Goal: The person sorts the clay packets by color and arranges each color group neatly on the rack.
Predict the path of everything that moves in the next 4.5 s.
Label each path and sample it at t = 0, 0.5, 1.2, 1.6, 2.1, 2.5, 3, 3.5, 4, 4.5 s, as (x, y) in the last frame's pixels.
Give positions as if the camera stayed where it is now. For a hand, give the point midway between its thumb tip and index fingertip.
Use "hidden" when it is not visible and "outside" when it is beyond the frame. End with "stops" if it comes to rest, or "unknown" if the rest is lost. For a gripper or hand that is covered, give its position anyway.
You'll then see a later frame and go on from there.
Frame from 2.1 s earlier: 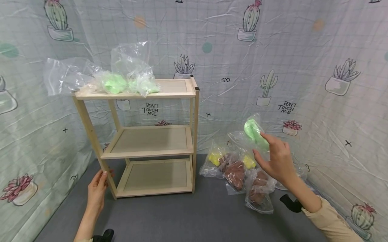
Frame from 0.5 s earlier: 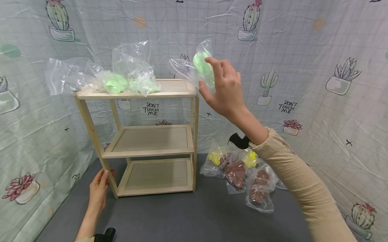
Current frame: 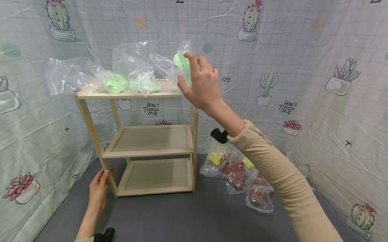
green clay in clear bag: (182, 65) (182, 74) (185, 76) (176, 75) (173, 75) stops
right hand: (180, 65) (178, 75) (183, 91) (174, 87) (172, 84) (173, 84) (183, 93) (205, 117) (228, 147) (253, 167)

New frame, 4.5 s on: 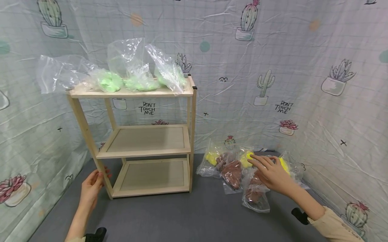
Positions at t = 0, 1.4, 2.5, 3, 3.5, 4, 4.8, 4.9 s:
right hand: (250, 167) (260, 182) (259, 196) (258, 195) (260, 197) (262, 198) (265, 197) (265, 196)

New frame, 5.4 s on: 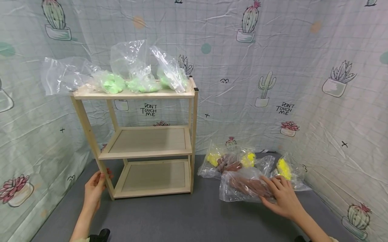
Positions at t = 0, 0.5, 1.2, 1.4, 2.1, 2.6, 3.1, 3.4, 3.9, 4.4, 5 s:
brown clay in clear bag: (249, 186) (239, 177) (215, 163) (207, 159) (172, 147) (170, 142) (168, 144) (167, 145) (166, 146) (150, 145) (131, 141)
right hand: (259, 187) (247, 182) (223, 174) (212, 169) (173, 158) (167, 147) (169, 157) (173, 157) (167, 155) (147, 154) (124, 150)

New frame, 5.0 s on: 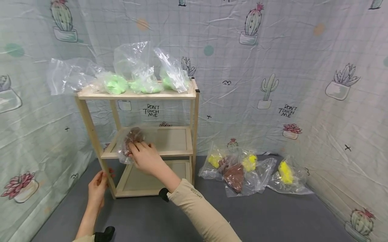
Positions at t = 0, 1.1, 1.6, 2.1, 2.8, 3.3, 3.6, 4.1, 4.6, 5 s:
brown clay in clear bag: (133, 141) (125, 142) stops
right hand: (126, 150) (132, 155) (154, 161) (188, 171) (222, 178) (227, 179) (225, 180) (226, 179) (230, 181) (231, 180)

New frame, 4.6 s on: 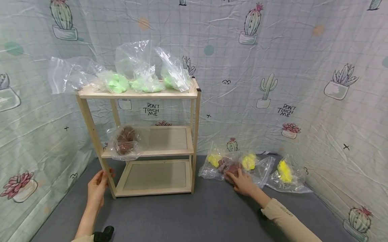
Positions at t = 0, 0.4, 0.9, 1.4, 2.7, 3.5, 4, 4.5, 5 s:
brown clay in clear bag: (233, 171) (234, 172) (232, 170) (229, 170) (222, 160) (197, 156) (174, 149) (165, 145) (164, 147)
right hand: (230, 180) (231, 179) (233, 179) (234, 183) (224, 174) (199, 172) (173, 164) (161, 155) (164, 158)

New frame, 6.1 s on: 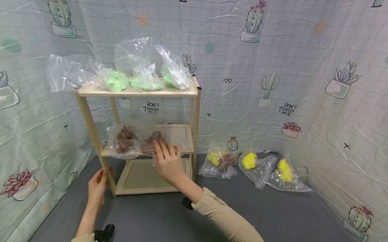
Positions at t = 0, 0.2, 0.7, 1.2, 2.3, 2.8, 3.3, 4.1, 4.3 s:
right hand: (152, 148) (148, 148) (145, 145) (146, 145) (198, 162) (223, 161) (222, 161) (215, 167) (217, 170)

